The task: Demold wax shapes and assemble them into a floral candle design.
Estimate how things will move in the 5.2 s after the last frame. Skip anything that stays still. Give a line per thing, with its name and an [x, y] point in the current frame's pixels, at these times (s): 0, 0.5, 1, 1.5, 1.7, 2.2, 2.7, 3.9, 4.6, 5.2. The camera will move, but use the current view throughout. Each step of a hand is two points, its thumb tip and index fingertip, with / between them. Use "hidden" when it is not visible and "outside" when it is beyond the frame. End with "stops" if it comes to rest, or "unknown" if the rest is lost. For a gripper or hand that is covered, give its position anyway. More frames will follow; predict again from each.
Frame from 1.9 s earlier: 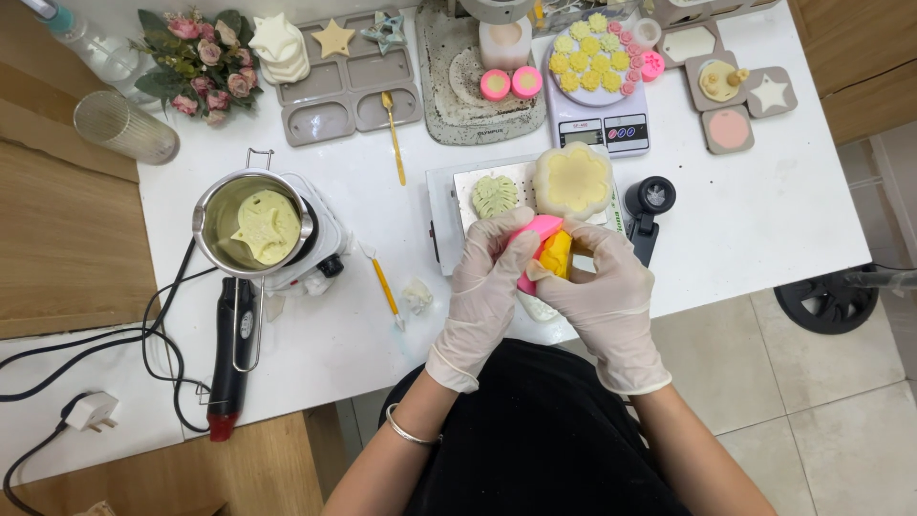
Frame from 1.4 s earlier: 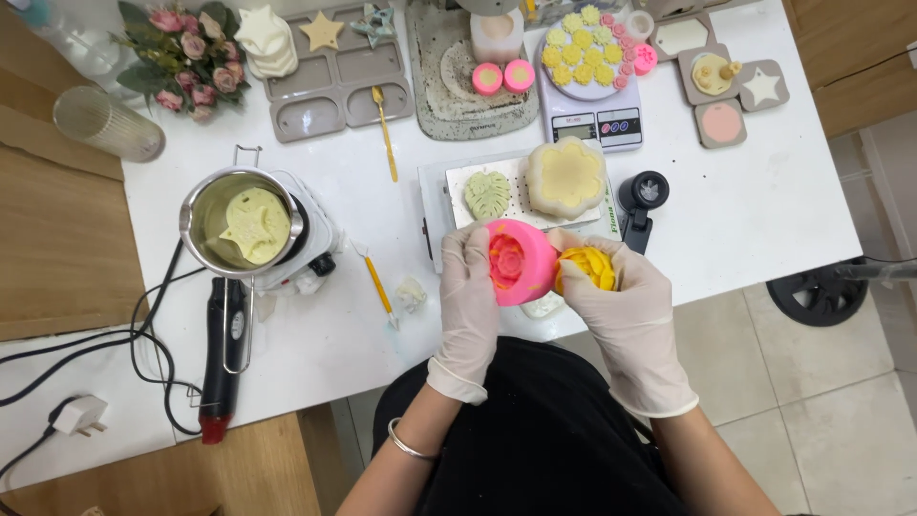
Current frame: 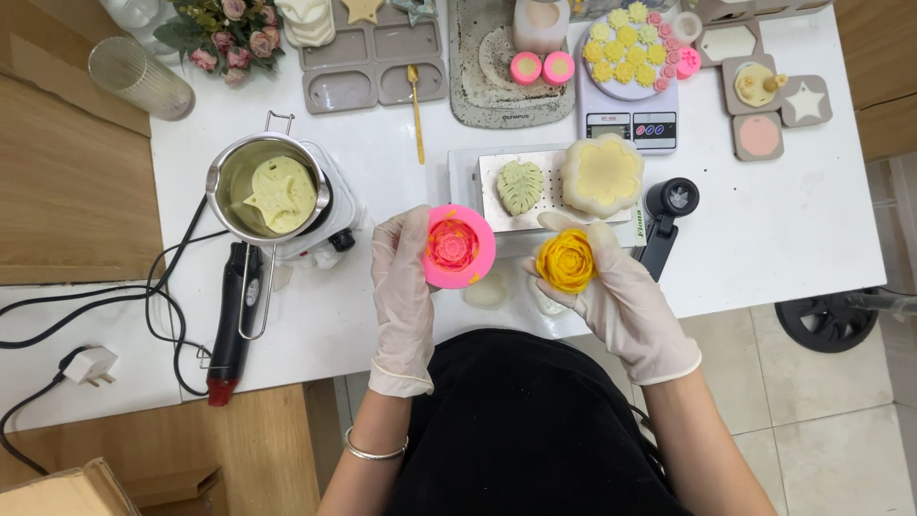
pink silicone rose mold: [457, 247] [455, 254] [455, 261] [404, 291] [385, 299] [410, 293] [473, 274] [375, 283] [380, 257] [414, 215]
yellow wax rose: [566, 261] [545, 264] [536, 265] [501, 291] [487, 296] [493, 231] [500, 217] [508, 200] stops
small gold spoon: [417, 113] [417, 113] [417, 113] [417, 113] [417, 113] [417, 113] [417, 113] [417, 113] [413, 141] [461, 158]
left hand: [412, 218]/[419, 217] [413, 225]/[423, 224] [425, 239]/[416, 225] [389, 275]/[377, 257] [367, 286]/[355, 272] [389, 277]/[384, 255] [477, 254]/[478, 207] [357, 263]/[365, 239] [365, 238]/[370, 215] [372, 193]/[395, 175]
right hand: [608, 235]/[552, 220] [541, 285]/[541, 251] [525, 295]/[538, 237] [500, 317]/[502, 269] [489, 324]/[487, 276] [485, 256]/[501, 211] [488, 238]/[512, 212] [412, 155]/[402, 150] [414, 117]/[418, 131] [478, 224]/[468, 178]

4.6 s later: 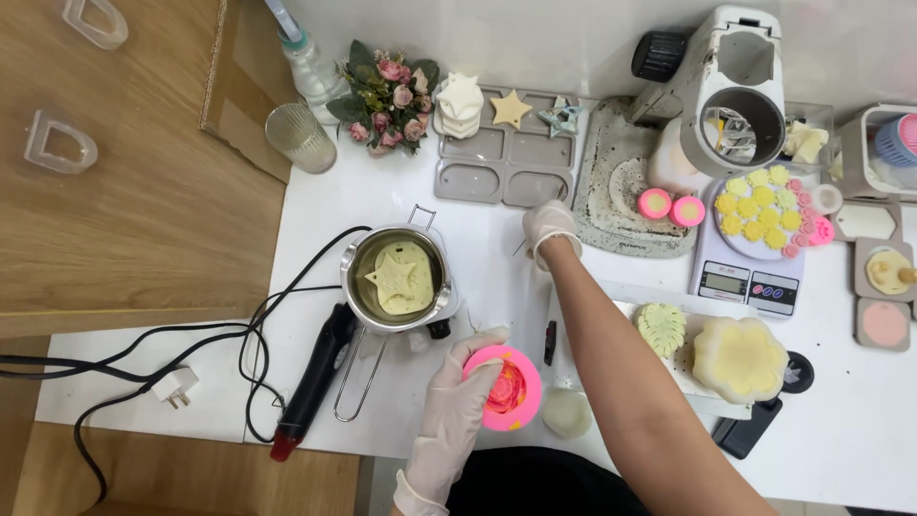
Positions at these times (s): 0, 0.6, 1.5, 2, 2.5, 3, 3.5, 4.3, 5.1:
pink silicone rose mold: [503, 387] [569, 377] [674, 432] [672, 426] [651, 429] [649, 413] [633, 413] [653, 397] [654, 398]
small gold spoon: [524, 242] [643, 346] [708, 439] [704, 426] [692, 411] [679, 413] [697, 416] [703, 413] [698, 395]
left hand: [494, 365]/[498, 337] [538, 351]/[551, 325] [664, 410]/[648, 383] [667, 408]/[651, 377] [637, 408]/[633, 374] [637, 392]/[633, 364] [610, 371]/[618, 366] [633, 374]/[628, 350] [631, 367]/[637, 347]
right hand: [532, 222]/[531, 233] [658, 430]/[649, 372] [739, 515]/[734, 449] [742, 467]/[707, 412] [727, 455]/[689, 415] [702, 464]/[674, 404] [732, 450]/[696, 417] [756, 498]/[729, 422] [754, 458]/[705, 398]

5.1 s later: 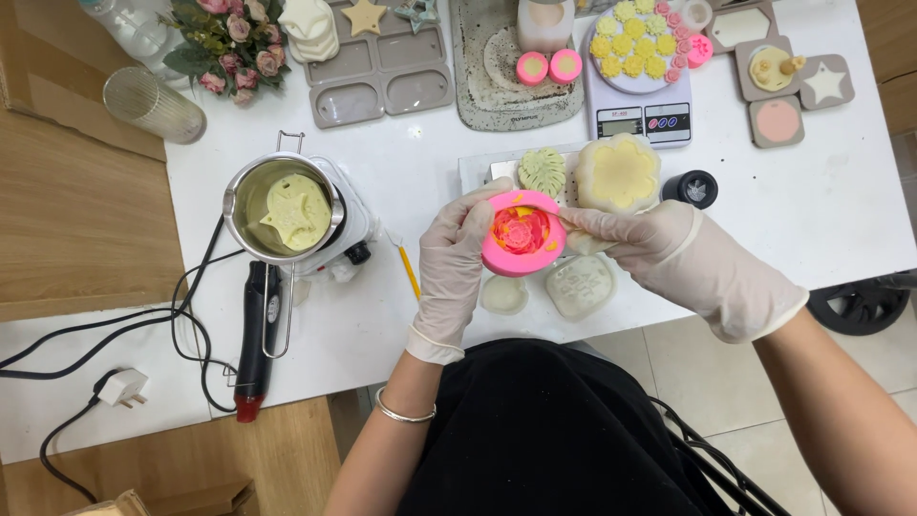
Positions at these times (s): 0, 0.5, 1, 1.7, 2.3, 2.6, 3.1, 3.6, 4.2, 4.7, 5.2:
pink silicone rose mold: [521, 232] [545, 224] [536, 227] [536, 257] [529, 259] [531, 244] [542, 237] [534, 257] [549, 235] [540, 256] [538, 270]
small gold spoon: [559, 216] [576, 217] [566, 211] [574, 223] [565, 248] [564, 233] [574, 228] [567, 234] [584, 222] [567, 230] [568, 238]
left hand: [488, 208]/[499, 192] [507, 199]/[517, 182] [493, 190]/[509, 185] [519, 214]/[533, 211] [517, 218]/[535, 211] [510, 209]/[525, 202] [516, 208]/[521, 202] [512, 222]/[519, 220] [515, 199]/[527, 184] [523, 217]/[539, 200] [529, 233]/[539, 220]
right hand: [613, 253]/[560, 214] [621, 261]/[571, 210] [614, 249]/[567, 203] [593, 203]/[563, 202] [632, 267]/[565, 247] [650, 294]/[571, 233] [619, 276]/[577, 221] [620, 251]/[585, 234] [654, 277]/[590, 208] [608, 255]/[602, 245] [637, 253]/[563, 238]

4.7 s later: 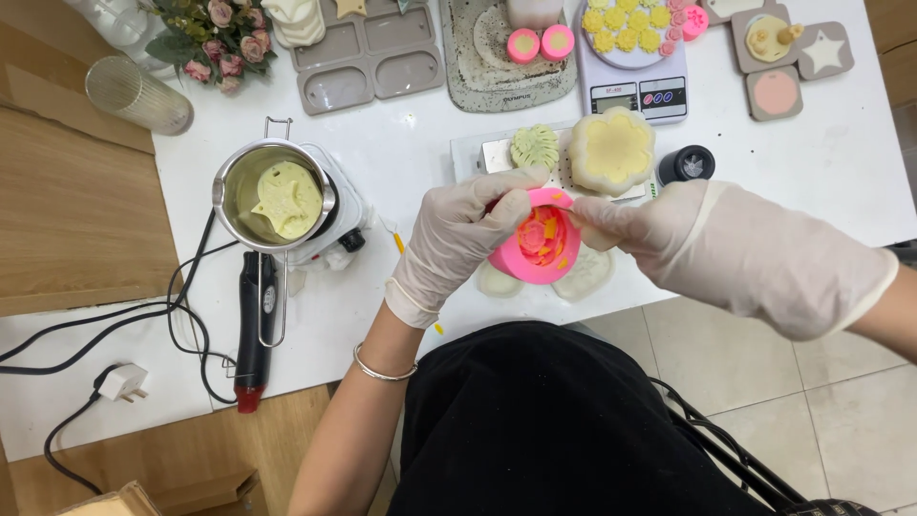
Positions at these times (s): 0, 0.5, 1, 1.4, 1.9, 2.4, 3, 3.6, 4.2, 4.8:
pink silicone rose mold: [539, 235] [537, 249] [532, 256] [536, 225] [528, 225] [495, 273] [534, 283] [543, 281] [535, 280] [531, 275]
small gold spoon: [566, 209] [567, 217] [565, 238] [580, 237] [583, 237] [551, 240] [578, 243] [596, 242] [591, 238] [590, 235]
left hand: [521, 195]/[537, 178] [527, 212]/[537, 198] [521, 216]/[533, 200] [506, 190]/[520, 173] [497, 197]/[505, 182] [458, 247]/[471, 219] [415, 332]/[421, 318] [436, 332]/[430, 325] [517, 293]/[495, 291] [524, 301]/[509, 285]
right hand: [607, 233]/[602, 224] [637, 231]/[562, 217] [651, 250]/[564, 240] [646, 264]/[588, 211] [616, 287]/[597, 243] [548, 261]/[536, 263] [568, 273]/[573, 285] [579, 273]/[576, 280] [570, 273]/[567, 275] [569, 271]/[564, 272]

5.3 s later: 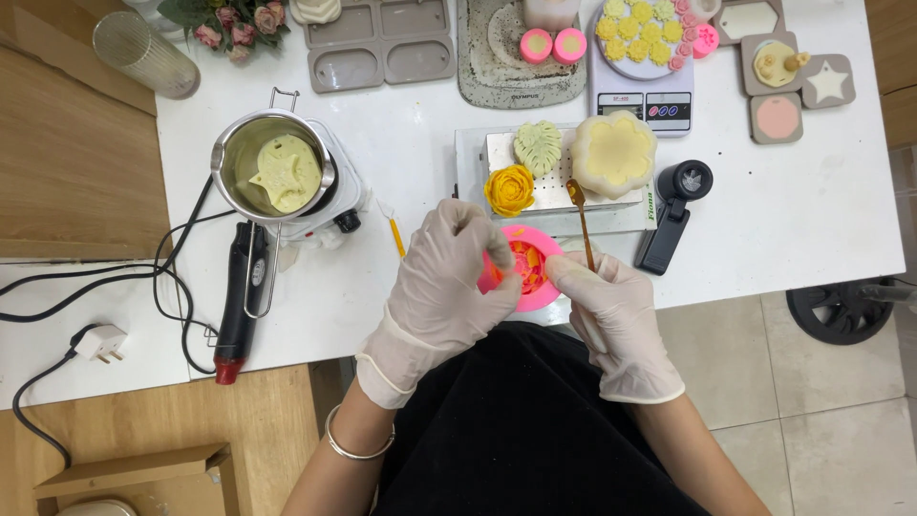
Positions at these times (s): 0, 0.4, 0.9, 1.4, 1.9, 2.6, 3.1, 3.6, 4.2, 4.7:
pink silicone rose mold: [521, 268] [517, 261] [503, 234] [493, 225] [496, 215] [500, 213] [505, 203] [515, 206] [527, 198] [513, 219]
small gold spoon: [585, 232] [585, 237] [565, 230] [534, 249] [556, 228] [554, 220] [549, 209] [565, 211] [572, 204] [564, 205]
left hand: [512, 279]/[493, 250] [541, 334]/[467, 209] [530, 274]/[494, 173] [523, 277]/[485, 168] [537, 266]/[482, 158] [527, 259]/[494, 167] [531, 246]/[496, 156] [533, 245]/[514, 161] [550, 243]/[525, 151] [517, 265]/[527, 189]
right hand: [559, 265]/[556, 266] [550, 263]/[544, 261] [591, 246]/[565, 239] [577, 281]/[562, 255] [577, 283]/[564, 252] [572, 242]/[556, 245] [571, 248]/[558, 224] [599, 252]/[569, 219] [588, 233]/[593, 238] [594, 230]/[577, 215]

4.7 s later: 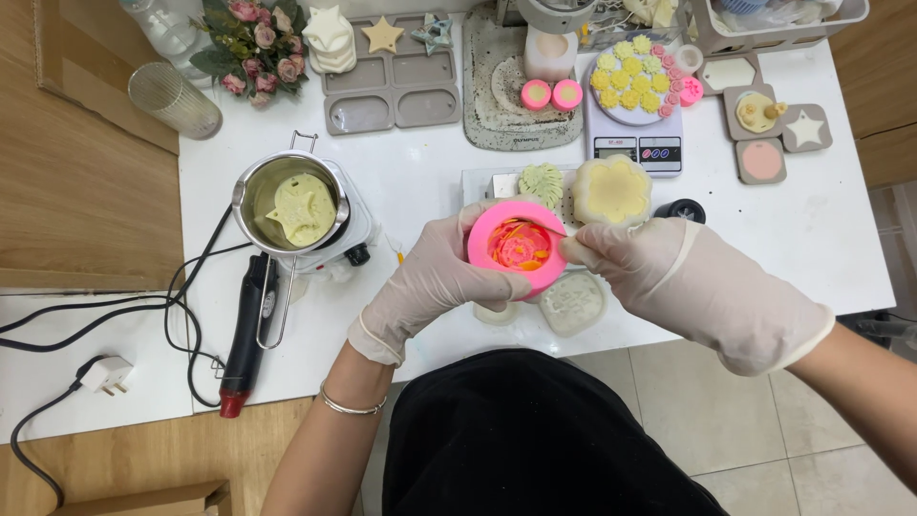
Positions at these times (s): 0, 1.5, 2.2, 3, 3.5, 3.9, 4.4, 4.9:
pink silicone rose mold: [519, 247] [522, 243] [541, 220] [538, 267] [542, 284] [541, 267] [536, 312] [535, 272]
small gold spoon: [565, 235] [574, 243] [586, 221] [581, 248] [582, 260] [580, 252] [567, 283] [582, 275]
left hand: [524, 287]/[531, 220] [537, 286]/[531, 202] [569, 263]/[542, 190] [535, 304]/[556, 237] [539, 329]/[571, 244] [538, 307]/[568, 233] [513, 355]/[578, 280] [528, 315]/[565, 235]
right hand: [592, 257]/[576, 244] [608, 278]/[595, 247] [601, 255]/[603, 254] [603, 284]/[588, 254] [621, 279]/[596, 260] [608, 275]/[597, 266] [596, 302]/[557, 277] [623, 315]/[586, 279]

